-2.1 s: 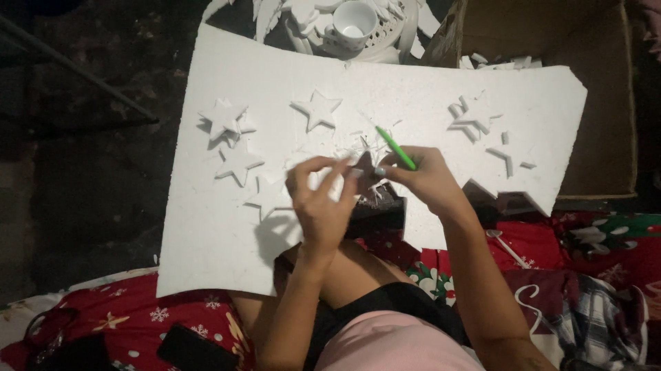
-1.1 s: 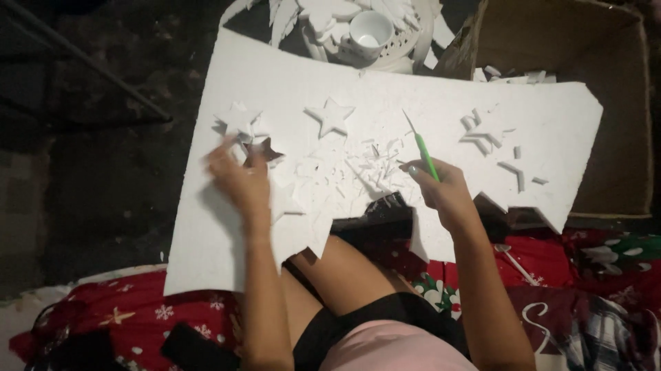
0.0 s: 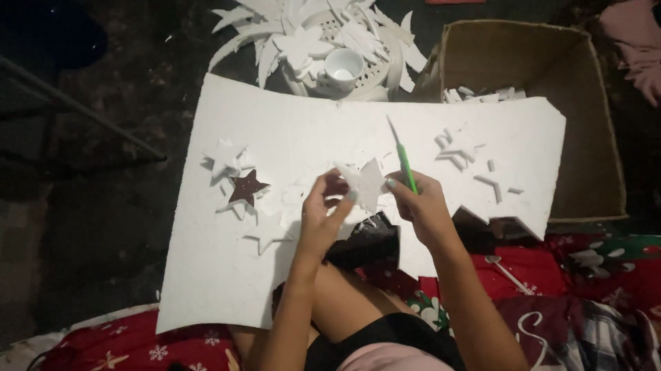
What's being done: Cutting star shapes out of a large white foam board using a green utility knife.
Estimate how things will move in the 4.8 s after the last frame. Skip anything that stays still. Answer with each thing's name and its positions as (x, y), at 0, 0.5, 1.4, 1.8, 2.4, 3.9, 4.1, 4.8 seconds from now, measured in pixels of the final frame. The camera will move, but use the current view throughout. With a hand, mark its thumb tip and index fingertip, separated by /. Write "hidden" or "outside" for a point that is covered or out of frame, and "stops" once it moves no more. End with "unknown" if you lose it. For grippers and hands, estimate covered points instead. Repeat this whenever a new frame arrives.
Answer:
green utility knife: (404, 163) (405, 165) (377, 182) (380, 191) (342, 193) (332, 187) (331, 186) (336, 191)
white foam star with one brown face: (362, 184) (349, 182) (346, 195) (324, 186) (311, 177) stops
left hand: (358, 193)/(346, 170) (343, 178)/(339, 168) (347, 191)/(334, 180) (329, 180)/(315, 166) (312, 178)/(301, 164) (318, 180)/(306, 164) stops
right hand: (388, 181)/(386, 182) (397, 183)/(383, 180) (383, 201)/(371, 187) (386, 209)/(378, 194) (352, 212)/(345, 188) (345, 207)/(334, 186) (348, 208)/(335, 184) (352, 217)/(339, 190)

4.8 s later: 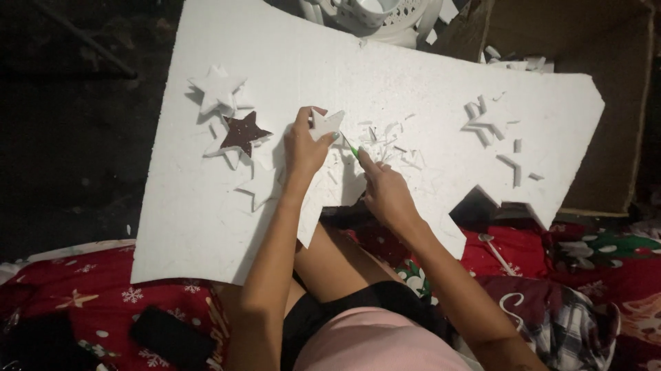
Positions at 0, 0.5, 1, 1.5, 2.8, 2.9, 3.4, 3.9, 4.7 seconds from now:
green utility knife: (354, 151) (356, 156) (354, 155) (366, 161) (390, 108) (394, 112) (386, 115) (380, 151) (374, 165)
white foam star with one brown face: (327, 126) (327, 126) (328, 128) (327, 124) (343, 144) (345, 144) (353, 163) (339, 151) (347, 162)
left hand: (334, 137)/(322, 116) (334, 138)/(322, 117) (335, 139)/(324, 118) (334, 133)/(319, 115) (347, 153)/(330, 143) (350, 153)/(329, 144) (367, 168)/(348, 151) (345, 155)/(337, 144) (359, 164)/(353, 151)
right hand: (369, 183)/(359, 151) (375, 188)/(362, 155) (366, 190)/(358, 154) (379, 192)/(369, 158) (382, 130)/(384, 120) (387, 130)/(386, 122) (373, 141)/(373, 138) (383, 170)/(375, 157) (385, 184)/(373, 175)

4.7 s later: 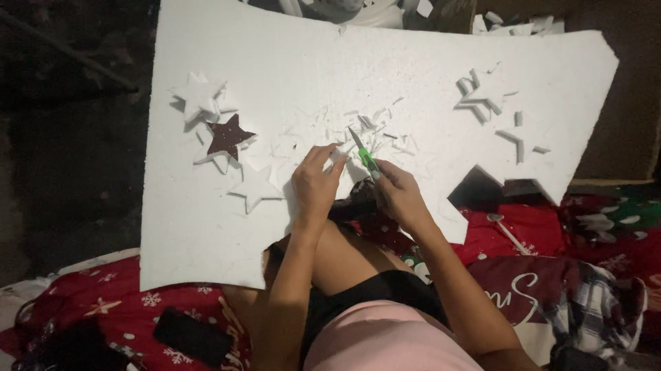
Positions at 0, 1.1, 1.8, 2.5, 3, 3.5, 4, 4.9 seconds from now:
green utility knife: (366, 157) (358, 159) (359, 164) (355, 165) (361, 166) (353, 164) (356, 167) (358, 132)
white foam star with one brown face: (335, 157) (338, 155) (336, 158) (335, 159) (334, 160) (332, 162) (335, 162) (326, 147)
left hand: (347, 158)/(339, 145) (348, 157)/(340, 147) (344, 157)/(338, 152) (344, 162)/(338, 152) (344, 162)/(335, 152) (343, 162)/(332, 151) (344, 163)/(337, 154) (327, 154)/(312, 143)
right hand: (377, 176)/(366, 166) (371, 178)/(359, 166) (371, 185)/(359, 171) (367, 176)/(353, 172) (377, 195)/(366, 165) (373, 200)/(360, 164) (376, 199)/(363, 167) (376, 159)/(368, 141)

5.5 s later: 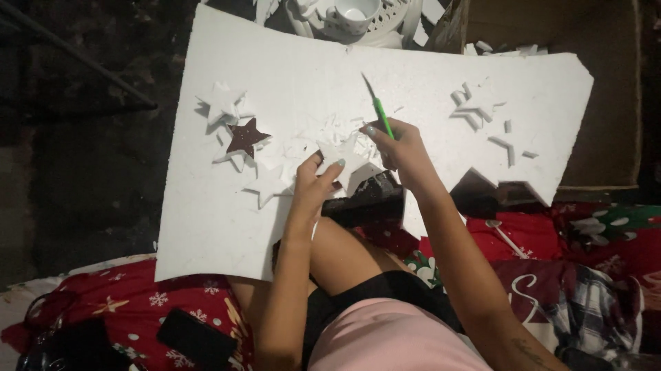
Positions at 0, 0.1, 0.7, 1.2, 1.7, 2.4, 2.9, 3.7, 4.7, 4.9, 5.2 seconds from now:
green utility knife: (380, 112) (374, 116) (375, 137) (354, 158) (348, 161) (346, 159) (347, 162) (373, 137) (373, 161) (368, 174) (372, 174)
white foam star with one brown face: (344, 164) (345, 164) (340, 164) (329, 165) (330, 166) (331, 167) (331, 168) (341, 175) (339, 170) (338, 173) (340, 178)
left hand: (345, 162)/(336, 152) (348, 167)/(341, 156) (344, 164)/(330, 148) (337, 164)/(331, 151) (337, 167)/(332, 155) (334, 168)/(332, 153) (337, 167)/(334, 153) (347, 174)/(317, 141) (346, 169)/(339, 155) (347, 173)/(339, 158) (350, 175)/(338, 159)
right hand: (368, 130)/(368, 132) (362, 133)/(364, 139) (383, 156)/(374, 145) (365, 190)/(358, 159) (360, 194)/(351, 161) (358, 191)/(348, 160) (360, 200)/(351, 170) (371, 167)/(369, 151) (386, 189)/(376, 157) (388, 202)/(375, 171) (398, 202)/(380, 177)

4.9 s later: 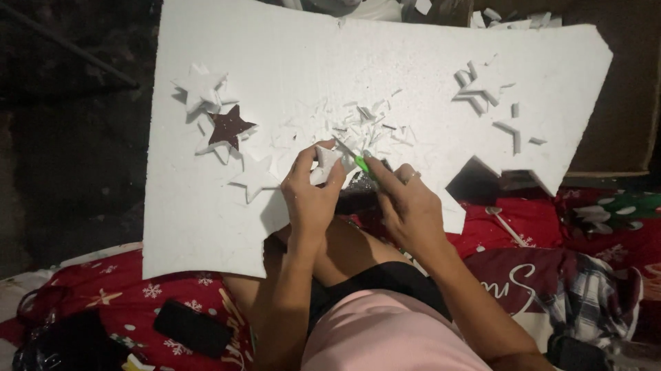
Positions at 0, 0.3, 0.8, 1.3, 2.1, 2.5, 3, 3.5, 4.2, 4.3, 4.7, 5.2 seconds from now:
green utility knife: (359, 162) (363, 163) (361, 156) (359, 152) (362, 111) (378, 111) (391, 114) (392, 119) (406, 122) (405, 121) (403, 124) (393, 132)
white foam star with one brown face: (327, 162) (329, 167) (329, 169) (326, 169) (333, 164) (342, 164) (350, 152) (354, 141) (366, 140) (367, 140) (365, 147) (369, 155)
left hand: (337, 161)/(328, 145) (339, 164)/(326, 148) (340, 164)/(327, 150) (337, 164)/(324, 149) (340, 159)/(323, 143) (325, 150)/(329, 141) (323, 145)/(330, 133) (315, 130)/(311, 112) (335, 120)/(340, 111) (344, 120)/(344, 116) (331, 109)/(335, 112) (361, 125)/(357, 136)
right hand: (381, 192)/(367, 158) (391, 192)/(372, 166) (390, 186)/(370, 160) (390, 184)/(367, 155) (352, 139)/(359, 132) (368, 140)/(364, 124) (370, 135)/(376, 136) (371, 144)/(379, 143) (384, 145)/(390, 147) (385, 145)/(390, 148) (384, 147)/(391, 148) (370, 162)/(383, 153)

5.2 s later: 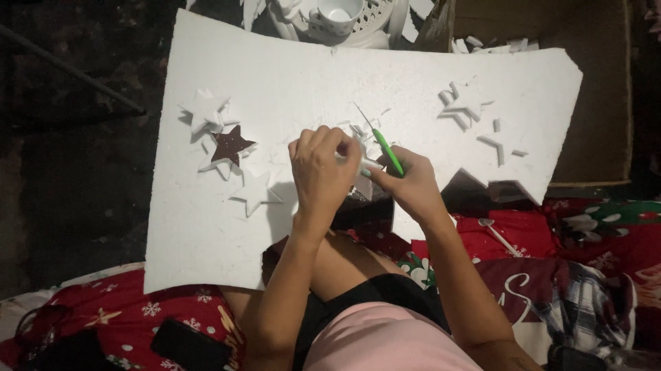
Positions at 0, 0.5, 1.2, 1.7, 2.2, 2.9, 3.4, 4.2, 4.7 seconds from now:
green utility knife: (384, 146) (392, 135) (396, 126) (374, 144) (390, 142) (391, 122) (401, 127) (387, 120) (381, 129)
white foam star with one brown face: (362, 168) (356, 170) (343, 156) (329, 142) (321, 136) (344, 136) (334, 134) (347, 142) (317, 157)
left hand: (353, 140)/(350, 151) (358, 166)/(352, 148) (330, 148)/(323, 140) (318, 136)/(310, 140) (313, 140)/(298, 147) (337, 150)/(331, 157) (329, 151)/(330, 160) (292, 150)/(295, 134) (325, 157)/(308, 149)
right hand: (363, 175)/(375, 167) (368, 165)/(375, 154) (378, 149)/(383, 129) (352, 173)/(356, 161) (369, 154)/(373, 154) (378, 140)/(372, 155) (377, 150)/(375, 154) (368, 149)/(374, 147) (374, 147)/(374, 152)

